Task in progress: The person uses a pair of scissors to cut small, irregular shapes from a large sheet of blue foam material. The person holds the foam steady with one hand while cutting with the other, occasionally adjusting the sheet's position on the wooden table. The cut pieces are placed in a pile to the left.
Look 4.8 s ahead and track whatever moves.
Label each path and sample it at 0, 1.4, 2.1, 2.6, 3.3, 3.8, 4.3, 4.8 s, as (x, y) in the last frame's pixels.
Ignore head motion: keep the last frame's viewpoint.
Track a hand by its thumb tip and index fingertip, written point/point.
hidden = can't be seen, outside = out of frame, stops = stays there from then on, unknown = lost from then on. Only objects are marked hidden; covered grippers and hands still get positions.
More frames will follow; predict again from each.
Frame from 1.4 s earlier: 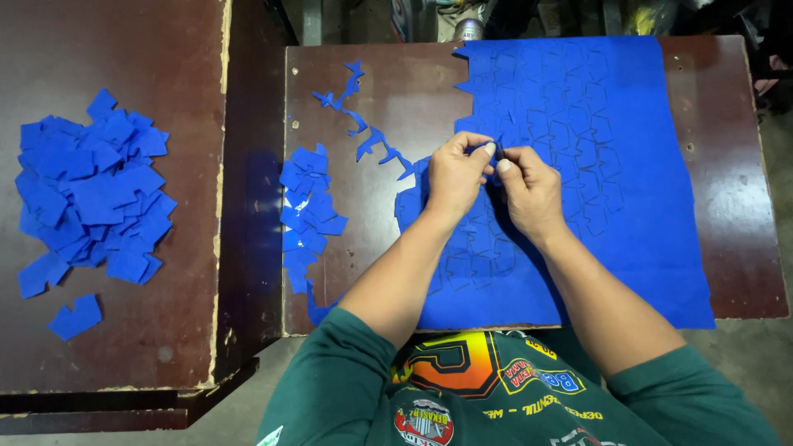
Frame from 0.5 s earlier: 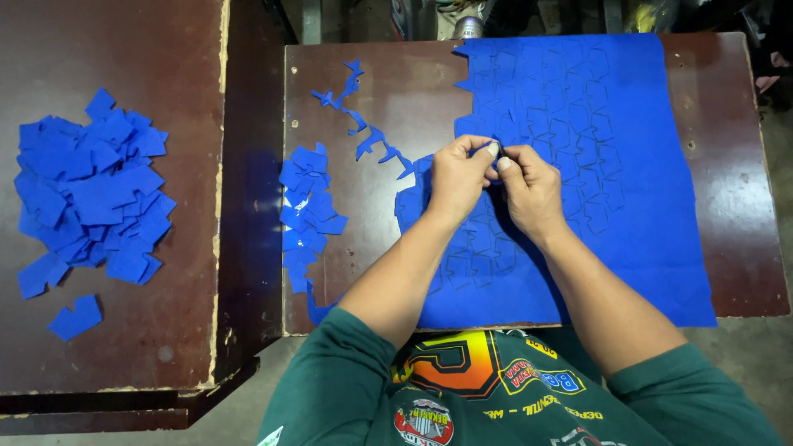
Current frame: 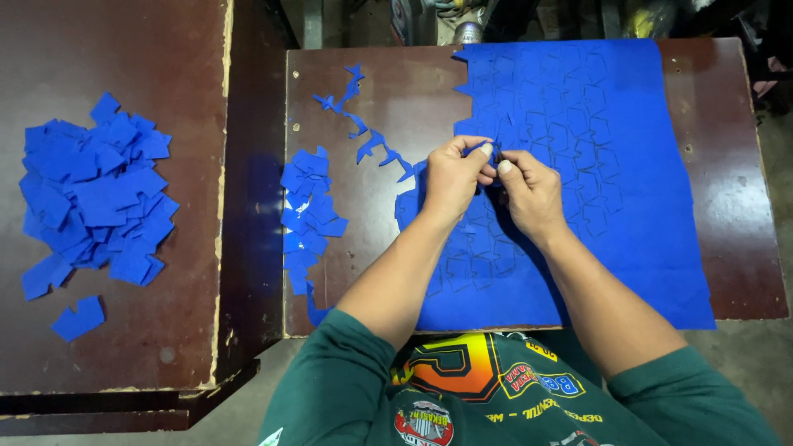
red-handled scissors: (506, 170) (508, 169) (508, 168) (517, 170) (538, 173) (537, 173) (533, 173) (521, 174)
small blue foam piece: (494, 150) (497, 152) (498, 152) (499, 151) (509, 164) (504, 156) (504, 149) (498, 140)
left hand: (487, 147)/(491, 141) (492, 149)/(494, 147) (494, 152)/(497, 148) (492, 152)/(498, 148) (507, 169)/(503, 160) (494, 151)/(497, 146) (496, 155)/(496, 149) (484, 146)/(488, 141)
right hand: (505, 163)/(495, 164) (508, 161)/(495, 166) (510, 160)/(497, 166) (521, 156)/(505, 160) (516, 161)/(522, 156) (516, 164)/(521, 154) (508, 171)/(515, 162) (525, 155)/(507, 143)

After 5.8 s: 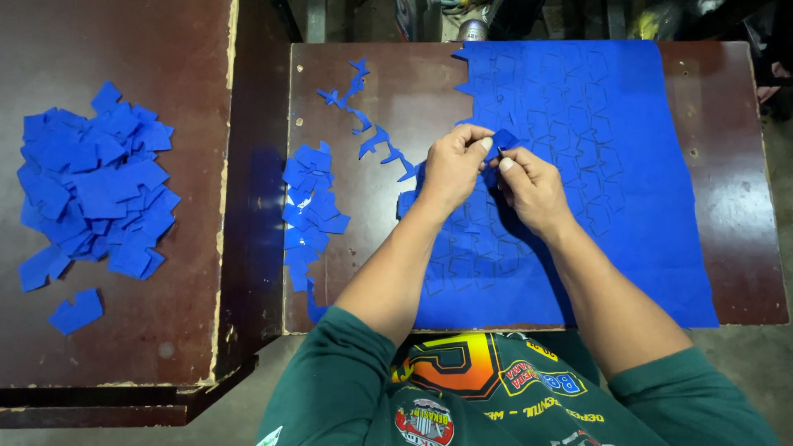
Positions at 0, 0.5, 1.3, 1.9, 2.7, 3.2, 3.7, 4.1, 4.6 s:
red-handled scissors: (506, 171) (507, 169) (517, 171) (516, 173) (513, 172) (512, 173) (522, 171) stops
left hand: (487, 143)/(494, 136) (487, 141)/(495, 135) (495, 157)/(498, 151) (494, 142)/(492, 145) (497, 146)/(496, 149) (499, 146)/(499, 149) (496, 143)/(495, 147) (500, 147)/(498, 147) (499, 158)/(504, 147)
right hand: (504, 161)/(491, 164) (505, 160)/(491, 164) (503, 167)/(503, 168) (515, 164)/(498, 157) (513, 163)/(497, 160) (512, 161)/(497, 162) (524, 155)/(509, 153) (532, 153)/(514, 147) (532, 153)/(517, 151)

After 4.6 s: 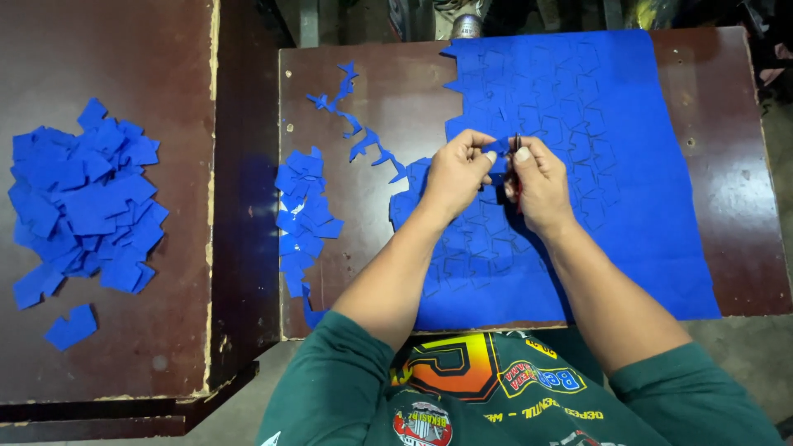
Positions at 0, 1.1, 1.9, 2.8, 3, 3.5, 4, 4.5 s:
red-handled scissors: (517, 170) (503, 169) (504, 169) (505, 168) (505, 167) (510, 166) (528, 172) (533, 164)
left hand: (489, 157)/(495, 146) (483, 144)/(487, 148) (485, 147)/(490, 151) (488, 146)/(493, 150) (489, 146)/(493, 149) (489, 151)/(495, 152) (475, 165)/(483, 123) (493, 178)/(494, 165)
right hand: (523, 150)/(508, 149) (505, 161)/(491, 167) (504, 158)/(492, 169) (505, 157)/(497, 174) (504, 157)/(496, 172) (514, 151)/(501, 161) (540, 142)/(514, 141) (509, 156)/(517, 146)

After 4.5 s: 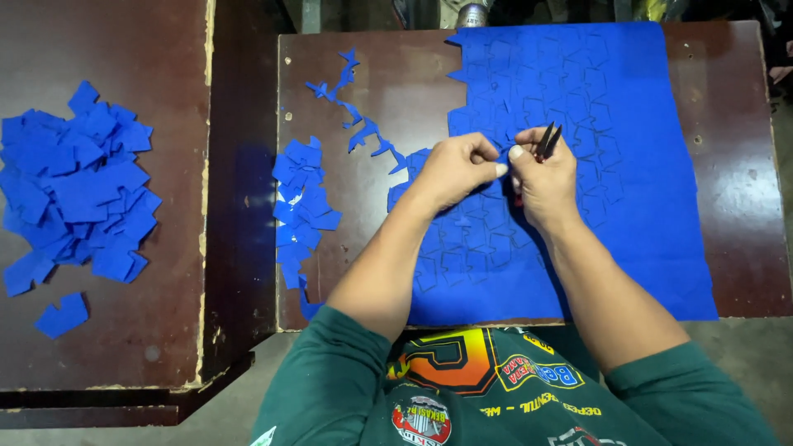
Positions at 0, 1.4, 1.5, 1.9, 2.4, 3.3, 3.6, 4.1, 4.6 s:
red-handled scissors: (537, 159) (518, 162) (525, 160) (528, 170) (518, 165) (505, 161) stops
small blue foam piece: (506, 160) (486, 161) (492, 156) (491, 149) (493, 143) (487, 140) (484, 137) stops
left hand: (495, 172)/(496, 159) (474, 167)/(488, 149) (484, 170)/(494, 141) (484, 151)/(492, 148) (485, 147)/(486, 136) (477, 134)/(480, 135) stops
right hand: (512, 150)/(521, 140) (497, 161)/(498, 155) (502, 155)/(501, 156) (535, 142)/(503, 141) (528, 143)/(512, 137) (508, 149)/(491, 149) stops

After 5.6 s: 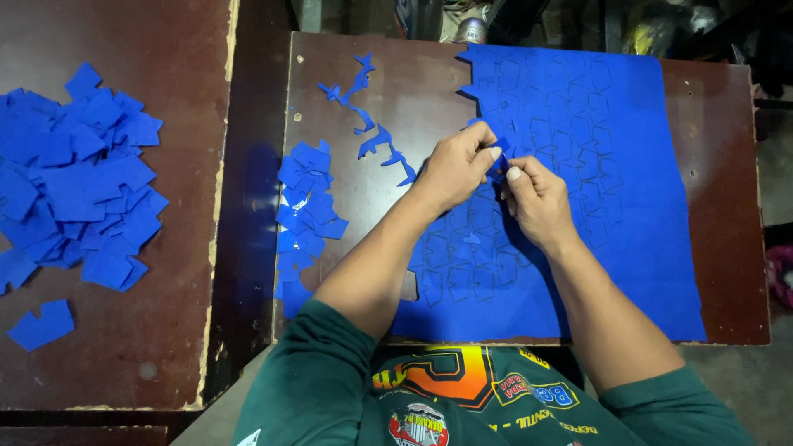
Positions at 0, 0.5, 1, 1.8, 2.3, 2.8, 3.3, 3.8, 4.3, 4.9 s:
red-handled scissors: (511, 180) (519, 176) (541, 177) (348, 255) (553, 167) (557, 172) (556, 170) (574, 165) (601, 185) (573, 187)
large blue foam sheet: (561, 196) (561, 196) (561, 196) (561, 196) (561, 196) (561, 196) (561, 196) (576, 214) (594, 206) (619, 197)
small blue foam piece: (501, 152) (500, 150) (507, 141) hidden hidden hidden (344, 221) stops
left hand: (497, 152)/(498, 151) (493, 148)/(495, 145) (501, 136)/(497, 129) (525, 160)/(531, 156) (492, 104)/(489, 109) unknown
right hand: (513, 170)/(499, 173) (522, 164)/(505, 167) (529, 170)/(527, 157) (360, 246)/(356, 243) (558, 141)/(548, 132) (561, 147)/(553, 137) (557, 146)/(546, 136) (574, 142)/(565, 132) (600, 191)/(601, 168) (573, 184)/(580, 161)

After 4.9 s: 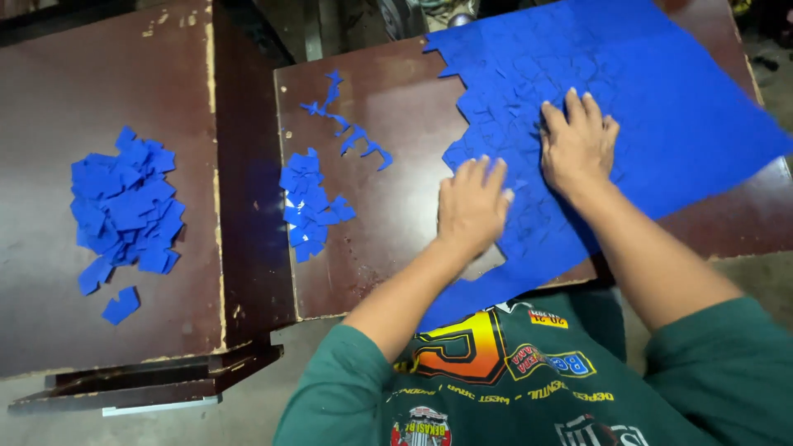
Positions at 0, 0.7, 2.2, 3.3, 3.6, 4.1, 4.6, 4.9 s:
red-handled scissors: (545, 134) (579, 131) (589, 123) (578, 107) (573, 108) (561, 106) (589, 166) (556, 227)
large blue foam sheet: (589, 130) (602, 111) (574, 107) (563, 99) (565, 99) (548, 93) (550, 86) (553, 85)
left hand: (510, 196)/(504, 164) (526, 152)/(511, 102) (523, 196)/(520, 164) (513, 167)/(499, 172) (538, 176)/(524, 199) (533, 181)/(528, 198) (528, 157)/(525, 178) (531, 159)/(525, 174)
right hand: (544, 130)/(544, 107) (573, 128)/(565, 106) (588, 121)/(590, 94) (578, 112)/(583, 83) (573, 111)/(576, 86) (560, 105)/(561, 82) (594, 141)/(577, 139) (557, 196)/(539, 199)

